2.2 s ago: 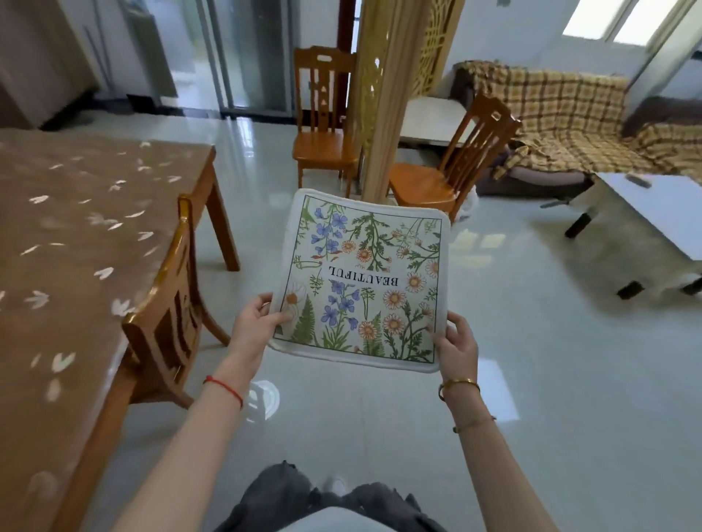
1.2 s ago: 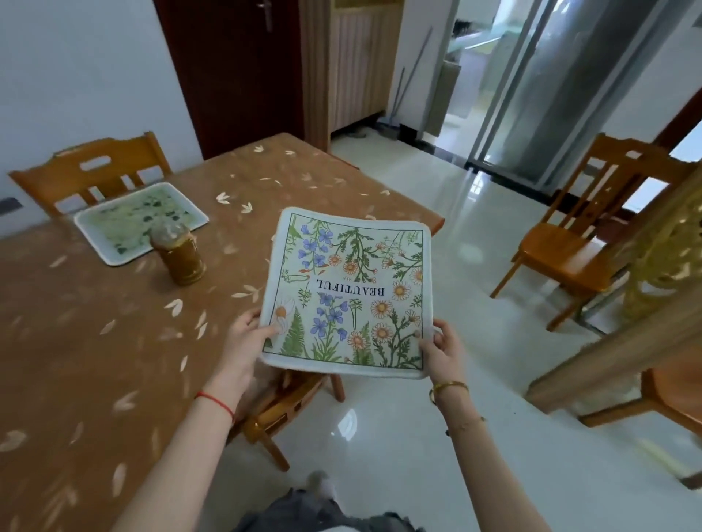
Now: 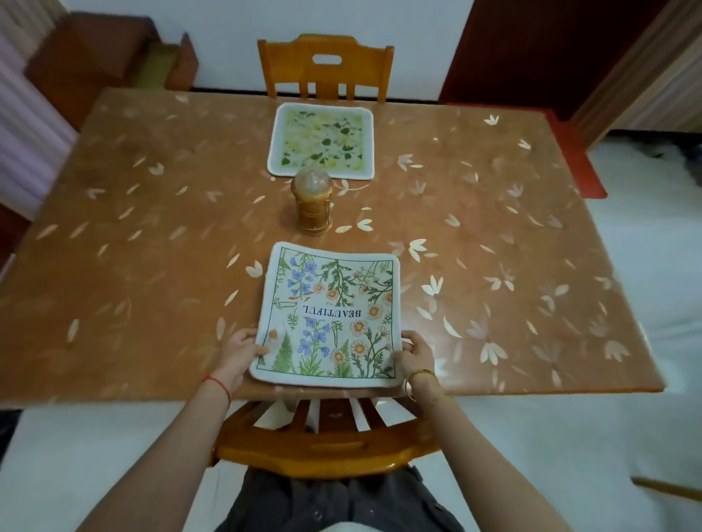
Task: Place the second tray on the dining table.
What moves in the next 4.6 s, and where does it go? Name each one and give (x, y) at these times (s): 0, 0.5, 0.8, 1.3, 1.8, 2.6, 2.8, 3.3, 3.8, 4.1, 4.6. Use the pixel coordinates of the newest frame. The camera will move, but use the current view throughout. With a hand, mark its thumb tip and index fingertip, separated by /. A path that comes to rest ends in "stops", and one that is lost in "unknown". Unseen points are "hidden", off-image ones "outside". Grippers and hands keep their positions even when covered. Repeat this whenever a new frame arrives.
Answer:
left hand: (267, 356)/(263, 339) (263, 351)/(263, 336) (260, 343)/(256, 330) (281, 361)/(276, 355) (283, 348)/(280, 345) (273, 366)/(276, 363) (272, 363)/(275, 354) (279, 367)/(279, 358) (300, 372)/(298, 366) (261, 353)/(259, 352) (262, 380)/(258, 373)
right hand: (400, 364)/(392, 342) (389, 364)/(393, 344) (401, 369)/(399, 371) (406, 336)/(410, 340) (370, 380)/(366, 371) (398, 344)/(401, 336) (390, 366)/(393, 369) (412, 348)/(412, 343) (366, 371)/(366, 359) (393, 369)/(384, 353) (397, 346)/(394, 328)

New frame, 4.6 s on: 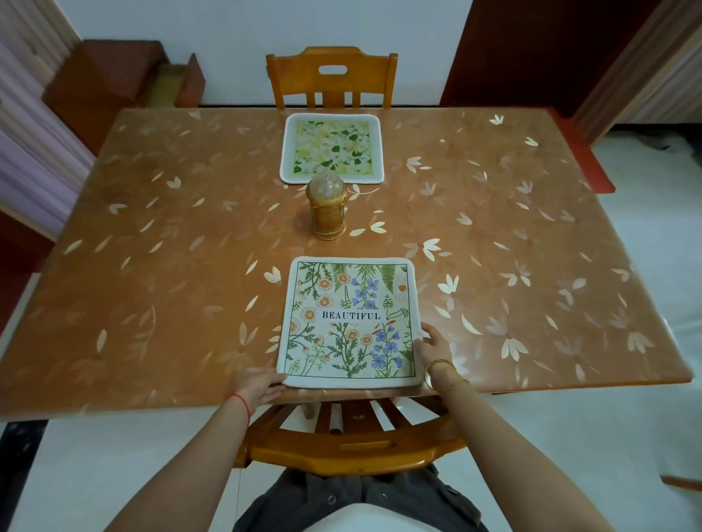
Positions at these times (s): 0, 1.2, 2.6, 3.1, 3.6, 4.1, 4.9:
left hand: (286, 382)/(282, 376) (266, 384)/(266, 365) (296, 285)/(296, 261) (303, 281)/(299, 255) (299, 319)/(287, 292) (297, 359)/(286, 326) (303, 392)/(290, 355)
right hand: (418, 345)/(413, 327) (411, 346)/(408, 335) (379, 278)/(381, 261) (379, 275)/(381, 256) (381, 307)/(388, 287) (382, 340)/(391, 317) (371, 370)/(383, 346)

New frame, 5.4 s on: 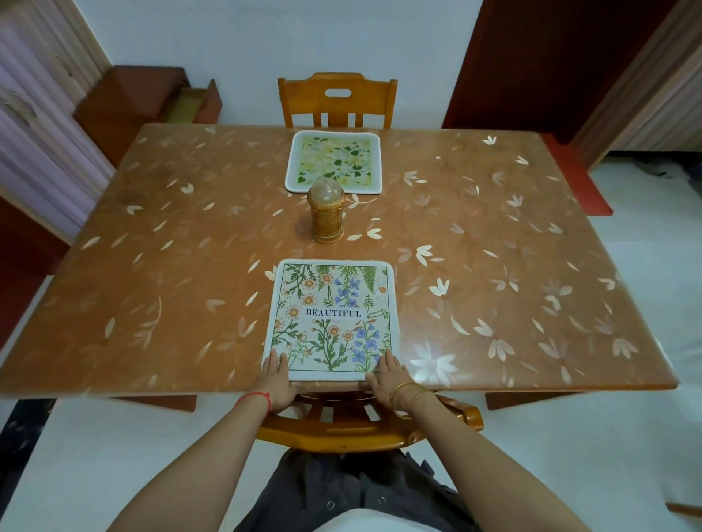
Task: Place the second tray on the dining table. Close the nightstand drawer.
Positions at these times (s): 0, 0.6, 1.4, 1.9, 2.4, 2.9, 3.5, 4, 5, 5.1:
left hand: (296, 385)/(283, 352) (295, 383)/(276, 361) (384, 373)/(393, 363) (560, 472)/(569, 460) outside outside outside outside outside (700, 70)/(689, 70)
right hand: (370, 372)/(386, 353) (384, 373)/(394, 370) (511, 430)/(496, 412) outside outside outside outside outside outside outside

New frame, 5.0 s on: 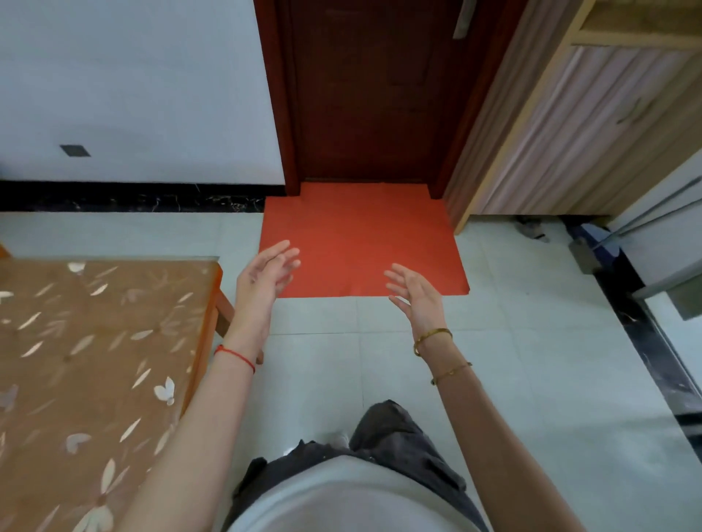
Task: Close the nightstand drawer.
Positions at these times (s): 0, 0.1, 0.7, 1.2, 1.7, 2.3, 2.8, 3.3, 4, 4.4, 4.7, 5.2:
left hand: (286, 255)/(292, 244) (281, 235)/(285, 226) (247, 136)/(246, 130) (176, 107)/(175, 103) (77, 74)/(76, 68) outside outside outside outside outside outside outside
right hand: (408, 270)/(391, 266) (396, 248)/(382, 246) (335, 125)/(323, 131) (257, 96)/(248, 100) (161, 63)/(156, 73) (48, 41)/(44, 51) outside outside outside outside outside outside

